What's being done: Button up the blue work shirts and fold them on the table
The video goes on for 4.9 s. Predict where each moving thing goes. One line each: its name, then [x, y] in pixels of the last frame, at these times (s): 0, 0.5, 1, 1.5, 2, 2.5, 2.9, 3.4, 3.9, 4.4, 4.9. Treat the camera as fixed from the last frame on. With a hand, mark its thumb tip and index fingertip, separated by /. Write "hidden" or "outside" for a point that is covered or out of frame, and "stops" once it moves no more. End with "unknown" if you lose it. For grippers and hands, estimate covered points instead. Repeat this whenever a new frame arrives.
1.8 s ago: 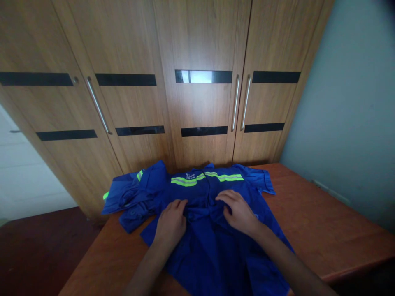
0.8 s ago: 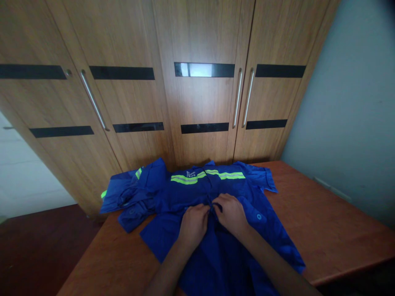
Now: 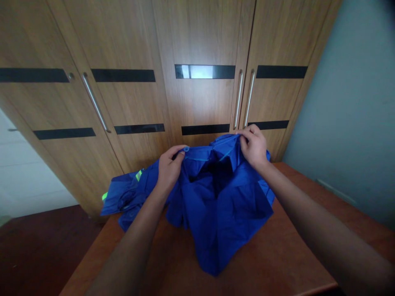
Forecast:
blue work shirt with reflective stripes: [216, 193] [217, 223] stops
left hand: [185, 153]/[190, 152] [189, 240]/[198, 240] [215, 225]/[216, 223] [209, 218]/[214, 222] [210, 218]/[219, 220] [187, 200]/[193, 204] [194, 211]/[197, 219] [213, 214]/[216, 205] [202, 210]/[212, 202] [201, 211]/[212, 203] [194, 205]/[201, 195]
right hand: [242, 137]/[234, 136] [250, 217]/[240, 220] [223, 224]/[217, 222] [222, 220]/[218, 220] [220, 210]/[214, 209] [245, 187]/[239, 186] [234, 207]/[228, 205] [217, 202]/[212, 203] [213, 206]/[208, 205] [212, 205]/[207, 206] [224, 191]/[218, 189]

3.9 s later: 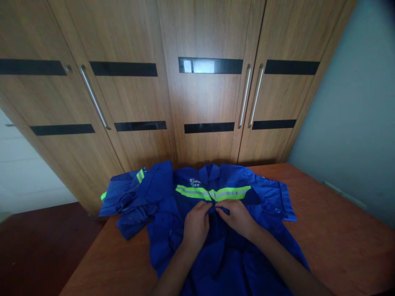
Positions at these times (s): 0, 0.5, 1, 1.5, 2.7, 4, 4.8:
blue work shirt with reflective stripes: [220, 229] [220, 228] [220, 227] [221, 228] [223, 229] [224, 234] [218, 214]
left hand: [205, 214]/[217, 205] [204, 215]/[216, 206] [197, 208]/[205, 197] [189, 207]/[192, 212] [211, 197]/[217, 196] [187, 245]/[185, 221] [209, 211]/[207, 194]
right hand: [218, 209]/[212, 209] [216, 208]/[211, 208] [229, 194]/[222, 191] [255, 194]/[250, 194] [221, 196]/[216, 195] [261, 236]/[256, 205] [234, 207]/[220, 199]

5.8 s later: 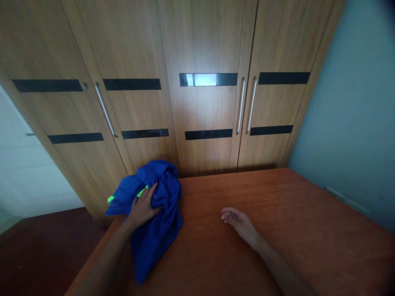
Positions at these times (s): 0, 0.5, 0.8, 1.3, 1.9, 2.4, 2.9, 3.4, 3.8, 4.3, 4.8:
blue work shirt with reflective stripes: [157, 209] [155, 211] [145, 209] stops
left hand: [159, 207]/[156, 185] [150, 203]/[151, 182] [189, 211]/[197, 200] [189, 225]/[198, 219] [212, 210]/[216, 202] [211, 211]/[216, 204] stops
right hand: [226, 216]/[223, 214] [226, 222]/[220, 219] [225, 218]/[218, 217] [213, 206]/[210, 207] [215, 215]/[209, 213] stops

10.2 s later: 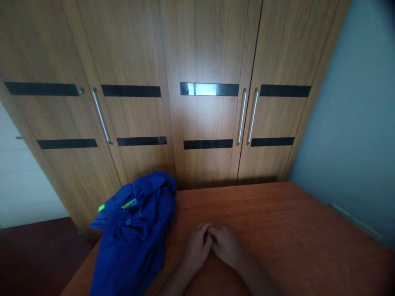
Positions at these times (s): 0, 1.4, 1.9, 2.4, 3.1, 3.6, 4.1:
blue work shirt with reflective stripes: [133, 231] [133, 231] [139, 232] [142, 233] [179, 225] [203, 220] [222, 236]
left hand: [209, 236]/[216, 228] [200, 225]/[205, 210] [163, 203]/[146, 188] [149, 206]/[151, 197] unknown
right hand: [213, 240]/[207, 240] [215, 229]/[211, 232] [213, 231]/[210, 237] [213, 232]/[209, 235] [210, 231]/[210, 209] [241, 209]/[237, 200] [281, 172]/[275, 172]

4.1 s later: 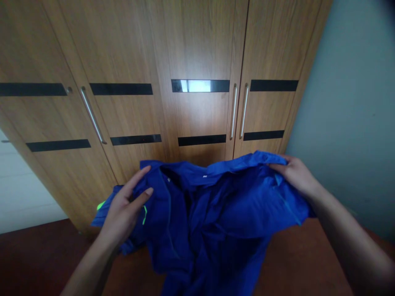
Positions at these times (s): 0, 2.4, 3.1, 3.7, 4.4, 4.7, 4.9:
blue work shirt with reflective stripes: [213, 220] [206, 243] [210, 241] [208, 243] stops
right hand: [266, 162]/[262, 162] [274, 264]/[261, 256] [254, 206]/[250, 198] [233, 233]/[228, 229] [217, 224]/[217, 217] [216, 224]/[216, 217] [215, 227]/[215, 223]

